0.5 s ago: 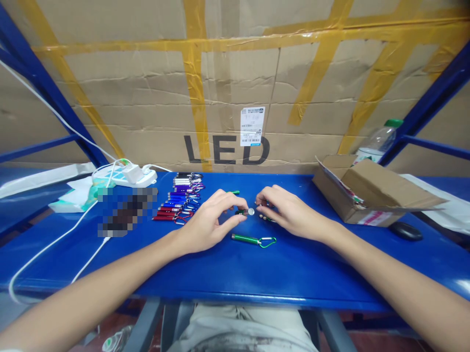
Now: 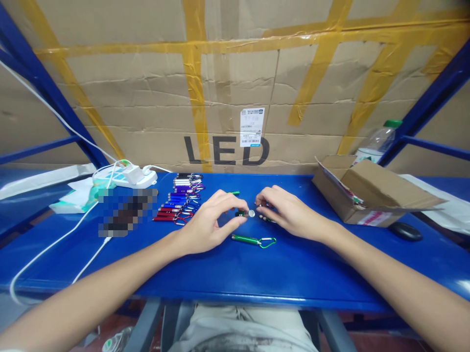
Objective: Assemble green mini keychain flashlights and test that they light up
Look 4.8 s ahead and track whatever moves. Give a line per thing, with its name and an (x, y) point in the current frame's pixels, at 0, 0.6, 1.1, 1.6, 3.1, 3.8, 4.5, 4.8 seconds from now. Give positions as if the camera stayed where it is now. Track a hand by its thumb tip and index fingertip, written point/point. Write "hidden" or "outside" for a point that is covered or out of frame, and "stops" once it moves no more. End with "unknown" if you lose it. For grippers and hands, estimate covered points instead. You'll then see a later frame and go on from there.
green mini flashlight barrel: (245, 213) (244, 212) (244, 213) (241, 213) (239, 209) (238, 207) (243, 216) (242, 216)
right hand: (259, 208)/(260, 210) (260, 207)/(260, 210) (264, 200)/(261, 201) (264, 201)/(263, 202) (263, 202)/(254, 198) (261, 201)/(259, 200) (254, 216)/(253, 215) (252, 219)/(249, 217)

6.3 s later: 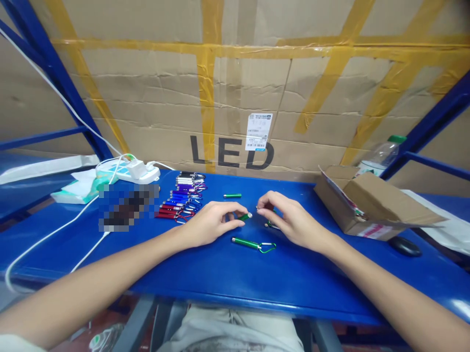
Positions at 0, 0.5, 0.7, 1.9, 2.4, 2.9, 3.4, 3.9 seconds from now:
right hand: (261, 211)/(262, 214) (255, 218)/(254, 217) (257, 216)/(253, 215) (264, 225)/(267, 226) (261, 221)/(264, 227) (265, 230)/(271, 232) (265, 234)/(269, 232) (264, 219)/(266, 222)

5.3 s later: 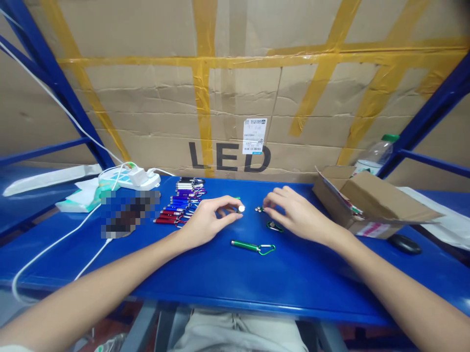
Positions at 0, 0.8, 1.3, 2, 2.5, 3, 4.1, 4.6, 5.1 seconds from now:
green mini flashlight barrel: (236, 208) (243, 221) (243, 220) (232, 220) (232, 217) (233, 222) (238, 214) (238, 215) (240, 221)
end cap with green carabiner: (274, 227) hidden hidden hidden hidden hidden (269, 227) (258, 212) (252, 217)
left hand: (242, 214)/(243, 210) (245, 226)/(247, 220) (246, 216)/(245, 230) (242, 224)/(238, 225) (244, 220)/(241, 218) (244, 225)/(240, 225) (243, 216)/(242, 216) (245, 219)/(242, 217) (246, 225)/(245, 223)
right hand: (264, 209)/(267, 213) (255, 220)/(252, 221) (257, 220)/(251, 216) (245, 222)/(254, 216) (250, 216)/(253, 222) (245, 221)/(256, 232) (269, 230)/(276, 229) (258, 217)/(266, 221) (255, 221)/(249, 216)

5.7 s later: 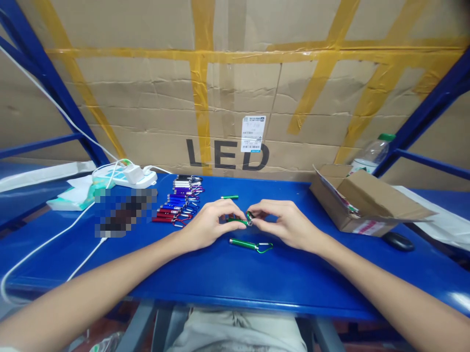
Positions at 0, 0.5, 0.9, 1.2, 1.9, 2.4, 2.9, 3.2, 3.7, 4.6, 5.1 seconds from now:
green mini flashlight barrel: (239, 219) (239, 214) (240, 214) (237, 217) (245, 235) stops
green mini flashlight barrel: (230, 197) (230, 197) (230, 197) (230, 197) (230, 197) (230, 197) (232, 197) (231, 210) (236, 215) (240, 220) (240, 218)
end cap with green carabiner: (250, 218) (251, 214) (252, 214) (255, 218) (261, 238) stops
left hand: (246, 227)/(248, 223) (242, 215)/(243, 215) (239, 214)/(241, 213) (239, 220)/(240, 217) (243, 235)/(243, 232) (242, 225)/(243, 224) (235, 215)/(236, 197) (233, 216)/(237, 207) (236, 217)/(239, 214) (241, 226)/(245, 222) (245, 225)/(245, 221)
right hand: (252, 221)/(248, 219) (254, 220)/(248, 216) (258, 215)/(249, 214) (261, 214)/(258, 217) (265, 233)/(269, 239) (267, 203)/(262, 204) (260, 211)/(249, 208) (259, 214)/(253, 215) (260, 216)/(259, 221) (255, 216)/(250, 216) (251, 215)/(250, 215)

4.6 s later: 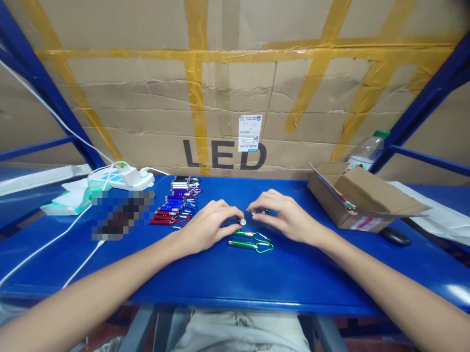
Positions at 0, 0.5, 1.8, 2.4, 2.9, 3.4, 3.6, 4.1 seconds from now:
right hand: (254, 215)/(250, 215) (250, 215)/(249, 215) (244, 222)/(250, 220) (263, 207)/(261, 210) (261, 220)/(265, 224) (255, 219)/(261, 225) (256, 217)/(257, 223) (254, 217)/(255, 220)

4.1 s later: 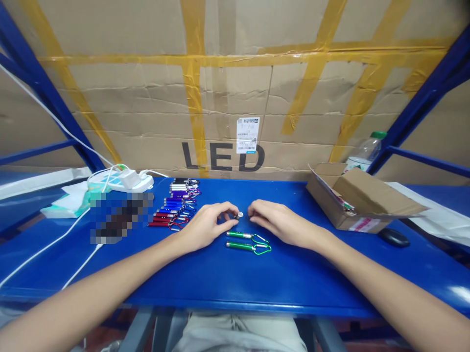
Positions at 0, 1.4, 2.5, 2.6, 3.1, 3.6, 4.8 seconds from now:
right hand: (251, 218)/(252, 222) (260, 216)/(261, 220) (254, 217)/(255, 223) (253, 217)/(254, 222) (251, 213)/(250, 215) (248, 220)/(244, 220) (260, 202)/(256, 200)

